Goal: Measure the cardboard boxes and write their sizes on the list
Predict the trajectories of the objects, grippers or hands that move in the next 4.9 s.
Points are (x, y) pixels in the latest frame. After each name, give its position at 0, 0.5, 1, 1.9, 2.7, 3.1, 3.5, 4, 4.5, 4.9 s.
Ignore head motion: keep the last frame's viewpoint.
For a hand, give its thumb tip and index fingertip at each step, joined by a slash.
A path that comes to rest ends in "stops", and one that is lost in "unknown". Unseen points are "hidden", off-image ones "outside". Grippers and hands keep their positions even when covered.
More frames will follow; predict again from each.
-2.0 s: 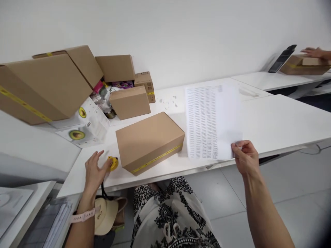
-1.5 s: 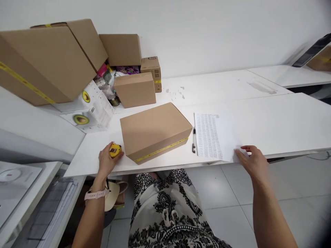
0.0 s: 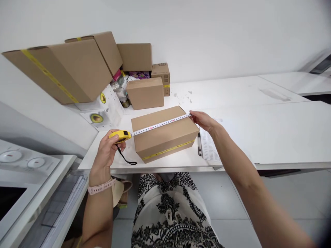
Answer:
yellow tape measure: (121, 136) (117, 136) (116, 137) (173, 163) (177, 169) (176, 169) (175, 168) (171, 183) (130, 168) (117, 154)
medium cardboard box with yellow tape: (164, 133) (164, 133) (164, 133) (164, 133) (164, 133) (164, 133) (164, 133) (164, 133) (156, 133) (159, 136)
left hand: (120, 136)/(121, 133) (117, 136)/(120, 134) (117, 136)/(120, 135) (185, 168)/(176, 148) (174, 161)/(177, 149) (175, 160)/(167, 143) (175, 159)/(167, 142) (175, 187)/(163, 160) (126, 162)/(125, 151) (113, 146)/(121, 132)
right hand: (188, 110)/(191, 118) (181, 114)/(187, 120) (180, 115)/(186, 120) (147, 108)/(153, 109) (161, 110)/(157, 113) (164, 110)/(160, 113) (162, 112)/(159, 114) (171, 97)/(170, 100) (188, 137)/(184, 134) (184, 126)/(188, 117)

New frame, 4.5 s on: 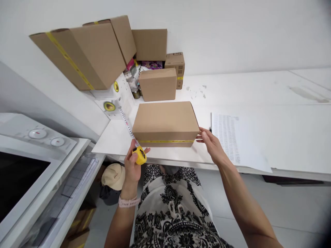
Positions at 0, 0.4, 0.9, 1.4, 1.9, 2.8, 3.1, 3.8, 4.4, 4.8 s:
black and clear pen: (208, 138) (208, 138) (208, 138) (208, 138) (208, 138) (208, 138) (208, 138) (208, 138) (211, 135) (213, 132)
yellow tape measure: (139, 155) (128, 138) (155, 139) (156, 139) (155, 145) (164, 146) (164, 147) (179, 166) (134, 138) (138, 136)
medium cardboard box with yellow tape: (166, 124) (169, 127) (166, 116) stops
left hand: (135, 149)/(134, 139) (126, 132)/(133, 119) (157, 135)/(163, 119) (163, 139)/(165, 123) (155, 136)/(167, 130) (163, 144)/(169, 135) (166, 146)/(171, 138) (179, 172)/(173, 145) (137, 139)/(127, 129) (143, 141)/(137, 134)
right hand: (200, 131)/(195, 127) (198, 119)/(203, 110) (183, 100)/(179, 101) (169, 99)/(172, 102) (172, 93)/(175, 95) (171, 96)/(176, 95) (174, 94)/(178, 90) (180, 156)/(178, 156) (208, 141)/(211, 140) (217, 141)/(210, 137)

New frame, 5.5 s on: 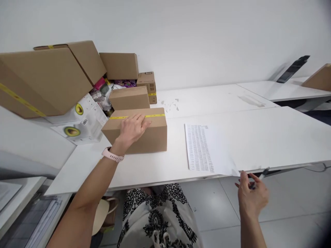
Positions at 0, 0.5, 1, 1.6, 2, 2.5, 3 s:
white printed list sheet: (208, 149) (209, 151) (223, 148) (190, 57) (142, 126) (147, 149) (148, 150)
black and clear pen: (220, 160) (252, 172) (279, 144) outside (195, 100) (139, 96) (143, 106)
medium cardboard box with yellow tape: (137, 130) (142, 133) (146, 136) (135, 138) stops

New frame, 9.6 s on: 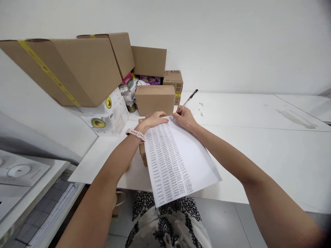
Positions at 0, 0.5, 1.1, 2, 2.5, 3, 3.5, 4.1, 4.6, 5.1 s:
white printed list sheet: (177, 160) (177, 160) (178, 160) (195, 158) (245, 165) (214, 167) stops
black and clear pen: (187, 101) (187, 101) (197, 101) hidden outside (266, 184) (252, 212) stops
yellow tape measure: hidden hidden hidden (122, 169) (122, 169) (124, 167) (122, 181) (171, 234) (125, 175) (123, 144)
left hand: (168, 121)/(168, 117) (168, 121)/(168, 118) (167, 121)/(168, 118) (160, 106)/(159, 96) (118, 162)/(114, 151) (130, 168)/(124, 156) (130, 181)/(117, 161) (171, 247)/(166, 179) (124, 160)/(132, 154) (127, 135)/(131, 133)
right hand: (174, 114)/(176, 115) (175, 114)/(176, 115) (176, 108)/(180, 110) (221, 155)/(236, 162) (256, 169)/(272, 174) (241, 160)/(239, 158) (237, 157)/(234, 146) (178, 213)/(183, 206) (214, 125)/(222, 135) (193, 120)/(199, 125)

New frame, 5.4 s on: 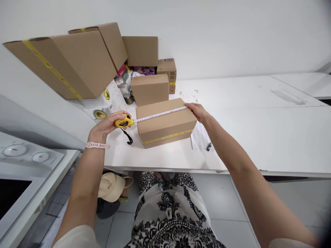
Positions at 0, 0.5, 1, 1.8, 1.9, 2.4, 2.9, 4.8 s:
yellow tape measure: (124, 122) (124, 121) (124, 123) (125, 122) (125, 122) (125, 123) (122, 122) (185, 157)
left hand: (127, 118)/(130, 117) (132, 116)/(132, 117) (135, 120)/(135, 122) (136, 123)/(135, 123) (136, 123)/(135, 122) (136, 124)/(134, 123) (135, 121)/(132, 120) (191, 146)/(174, 134)
right hand: (183, 104)/(190, 109) (183, 105)/(190, 109) (183, 106)/(191, 110) (184, 105)/(185, 108) (184, 105)/(185, 108) (184, 106)/(186, 109) (187, 100)/(193, 106) (163, 105)/(167, 102)

